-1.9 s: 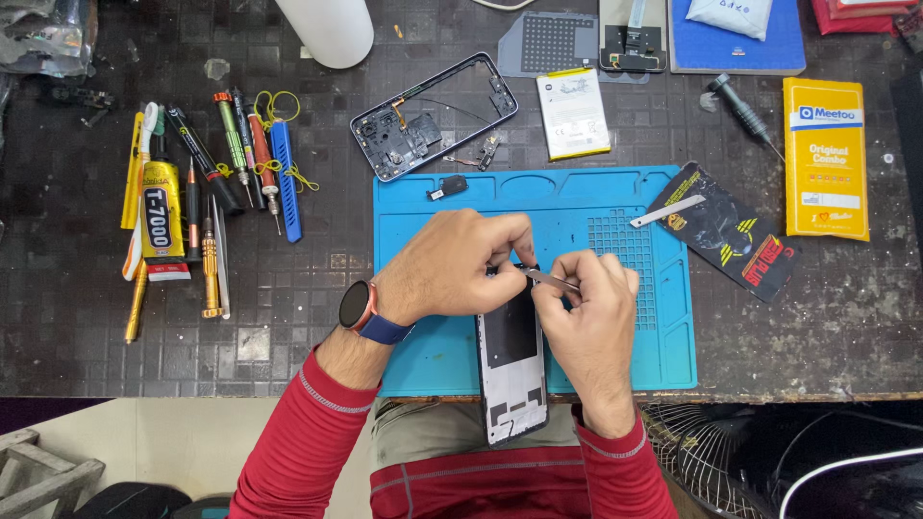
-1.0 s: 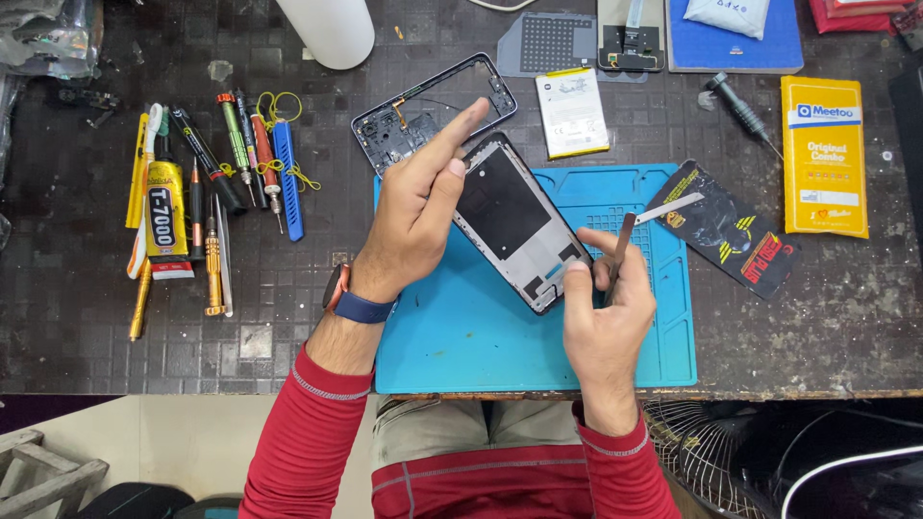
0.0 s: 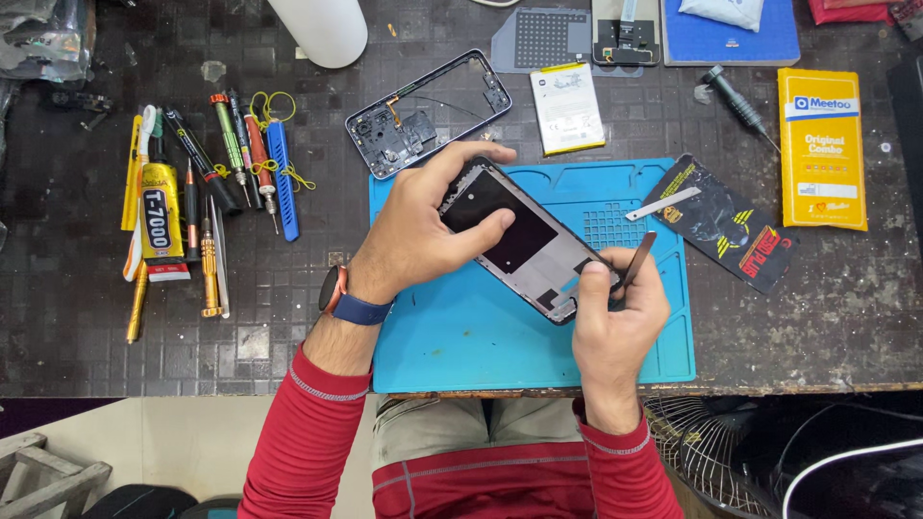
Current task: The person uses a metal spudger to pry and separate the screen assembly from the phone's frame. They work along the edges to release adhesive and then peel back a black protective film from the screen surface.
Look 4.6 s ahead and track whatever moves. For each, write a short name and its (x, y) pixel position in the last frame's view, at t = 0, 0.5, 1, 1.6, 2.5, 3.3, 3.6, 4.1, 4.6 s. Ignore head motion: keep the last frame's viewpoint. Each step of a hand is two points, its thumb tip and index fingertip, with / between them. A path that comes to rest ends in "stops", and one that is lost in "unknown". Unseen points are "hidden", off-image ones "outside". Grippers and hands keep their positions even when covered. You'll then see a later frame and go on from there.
phone frame with black and silver plate: (524, 241) (528, 240) (533, 240) (533, 242) (538, 249) (541, 268) (517, 304) (487, 292) (488, 286)
slim metal tweezers (prying tool): (627, 278) (637, 274) (642, 273) (642, 275) (649, 271) (656, 276) (634, 279) (676, 272) (661, 292)
left hand: (508, 218)/(507, 152) (493, 225)/(507, 164) (503, 229)/(498, 178) (500, 232)/(495, 190) (506, 229)/(505, 197) (495, 272)/(483, 241) (498, 273)/(516, 276) (490, 284)/(515, 254) (500, 274)/(525, 245)
right hand: (594, 262)/(595, 264) (605, 260)/(601, 257) (610, 261)/(607, 259) (611, 261)/(607, 257) (624, 262)/(612, 258) (633, 268)/(625, 262) (597, 264)/(599, 259) (655, 278)/(662, 239) (635, 288)/(642, 274)

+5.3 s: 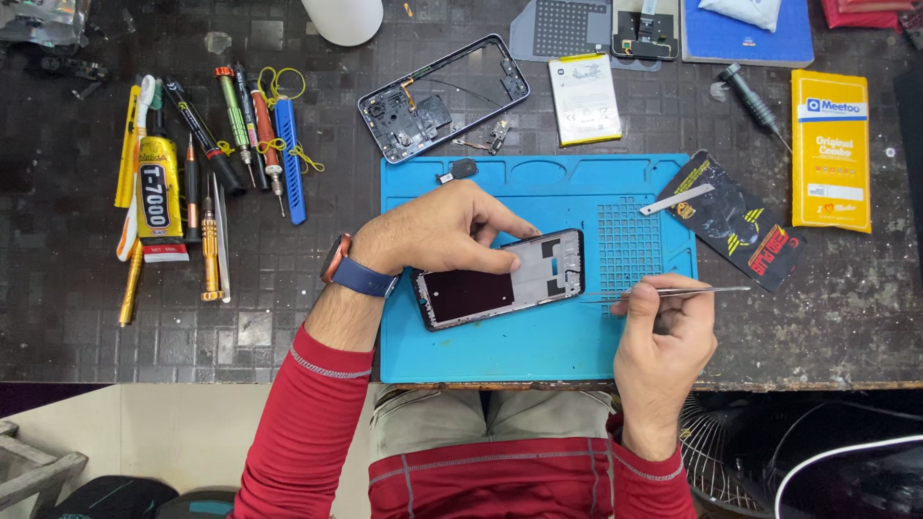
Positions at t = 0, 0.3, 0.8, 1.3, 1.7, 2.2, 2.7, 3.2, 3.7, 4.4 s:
slim metal tweezers (prying tool): (668, 293) (666, 292) (649, 299) (650, 301) (652, 301) (647, 302) (638, 304) (628, 305) (612, 307) (600, 312)
right hand: (640, 281)/(651, 285) (640, 278)/(644, 285) (619, 284)/(625, 292) (622, 285)/(629, 293) (624, 284)/(631, 294) (620, 284)/(625, 294) (609, 289)/(617, 296) (597, 290)/(601, 301) (578, 299)/(586, 303) (564, 313)/(575, 301)

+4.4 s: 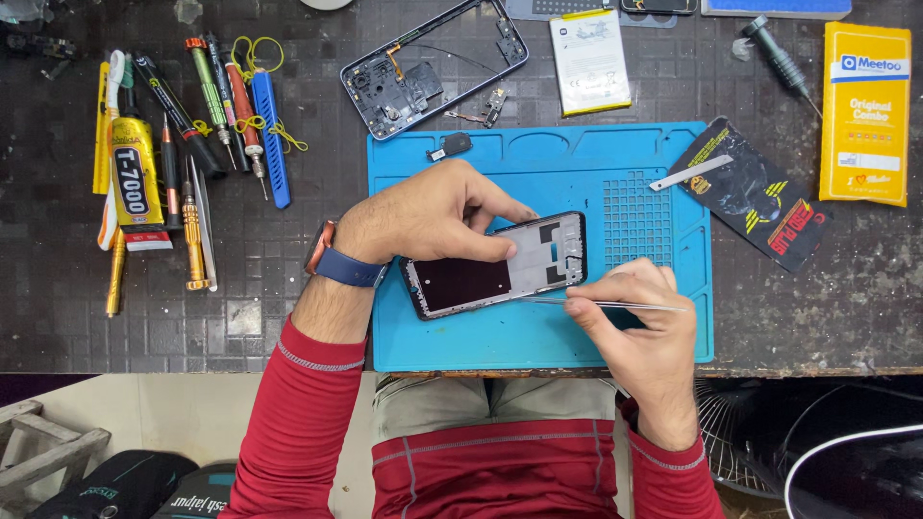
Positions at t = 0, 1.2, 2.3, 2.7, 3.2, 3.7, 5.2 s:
phone frame with black and silver plate: (496, 267) (495, 267) (497, 265) (493, 265) (490, 265) (489, 265) (454, 305)
slim metal tweezers (prying tool): (603, 304) (537, 324) (514, 334) (494, 332) (487, 341) (476, 373) (603, 381)
left hand: (509, 253)/(539, 223) (506, 257)/(536, 226) (508, 255)/(535, 223) (503, 252)/(531, 223) (500, 251)/(525, 221) (502, 251)/(523, 222) (480, 278)/(524, 254)
right hand: (564, 304)/(576, 291) (499, 330)/(507, 313) (474, 337)/(480, 321) (458, 340)/(461, 317) (450, 346)/(453, 320) (437, 364)/(438, 342) (566, 345)/(589, 345)

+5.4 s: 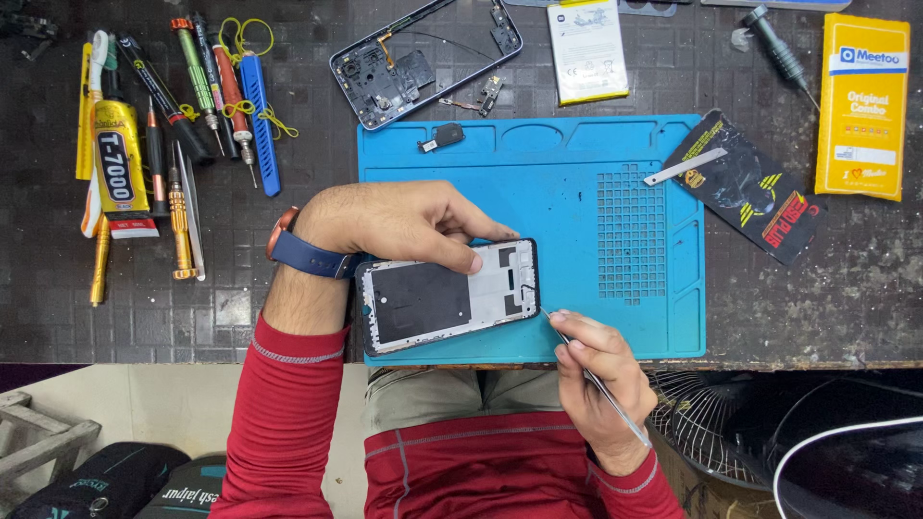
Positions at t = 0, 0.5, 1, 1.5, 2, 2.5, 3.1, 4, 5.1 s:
slim metal tweezers (prying tool): (596, 378) (575, 383) (570, 380) (624, 378) (572, 345) (528, 351) (517, 347) (552, 317) (570, 318)
right hand: (554, 341)/(576, 339) (548, 337)/(562, 339) (544, 332)/(558, 336) (585, 340)/(614, 338) (560, 340)/(554, 310) (558, 347)/(550, 329) (551, 339)/(553, 334) (555, 326)/(547, 300) (562, 330)/(554, 298)

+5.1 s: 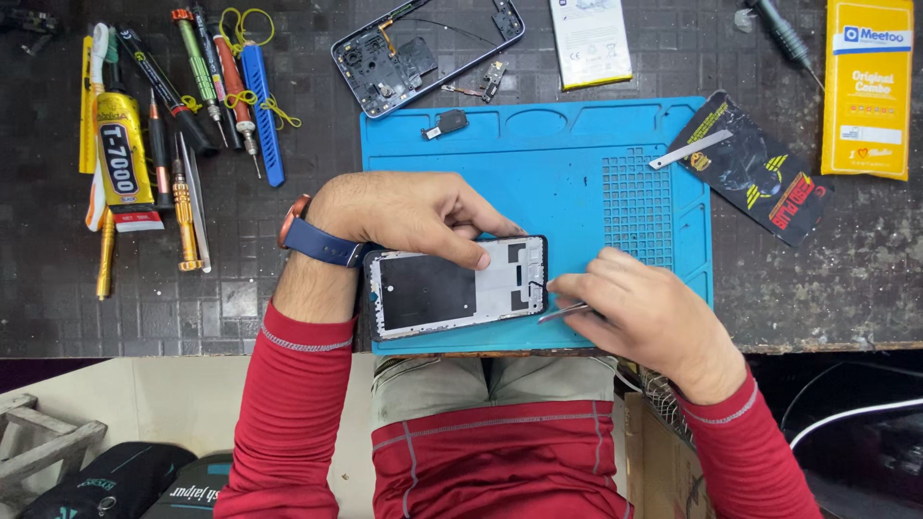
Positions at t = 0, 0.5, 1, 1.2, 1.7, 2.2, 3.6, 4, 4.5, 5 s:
slim metal tweezers (prying tool): (575, 308) (535, 358) (526, 346) (556, 304) (585, 293) (568, 300) (593, 277) (638, 282) (597, 289) (589, 284)
left hand: (481, 269)/(523, 247) (485, 269)/(528, 247) (482, 269)/(524, 247) (481, 269)/(523, 245) (486, 271)/(528, 246) (483, 272)/(525, 248) (482, 271)/(526, 245) (484, 270)/(528, 243) (492, 264)/(538, 238) (489, 270)/(545, 244)
right hand: (568, 320)/(559, 288) (571, 334)/(574, 329) (565, 322)/(569, 317) (569, 307)/(572, 288) (567, 300)/(584, 288) (553, 301)/(564, 298) (582, 286)/(585, 289) (618, 284)/(613, 298) (568, 293)/(574, 285) (560, 290)/(574, 287)

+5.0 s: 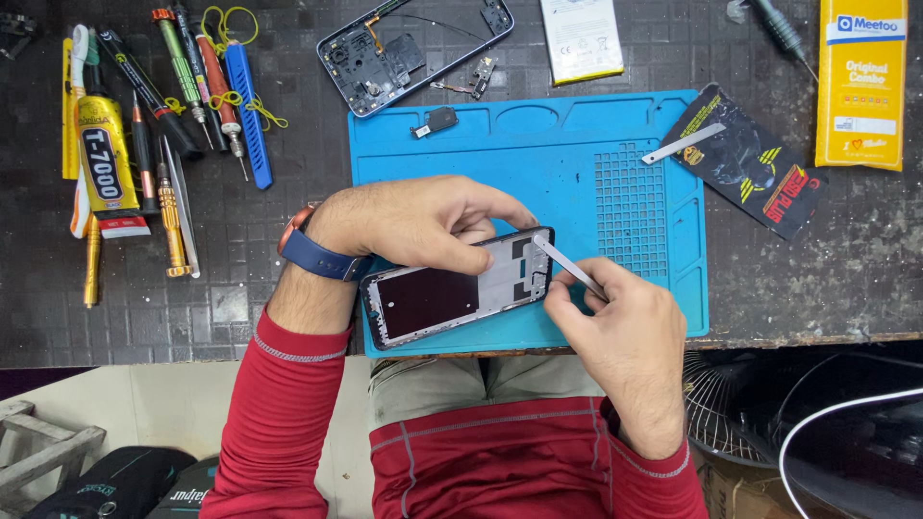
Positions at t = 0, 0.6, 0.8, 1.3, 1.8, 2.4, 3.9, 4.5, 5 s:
phone frame with black and silver plate: (459, 288) (460, 296) (461, 298) (462, 298) (462, 297) (462, 300) (464, 295) (456, 307) (462, 302)
slim metal tweezers (prying tool): (584, 278) (573, 274) (566, 270) (559, 265) (563, 261) (574, 258) (676, 283) (576, 272) (568, 238)
left hand: (482, 267)/(539, 240) (487, 261)/(530, 230) (490, 260)/(534, 230) (497, 254)/(529, 231) (499, 249)/(524, 229) (498, 254)/(525, 235) (485, 279)/(546, 263) (482, 287)/(538, 275) (485, 282)/(539, 265)
right hand: (555, 285)/(568, 282) (551, 277)/(565, 285) (552, 273)/(568, 286) (550, 273)/(565, 283) (553, 275)/(565, 275) (559, 274)/(572, 274) (610, 272)/(634, 243) (545, 261)/(555, 249) (560, 239)/(549, 219)

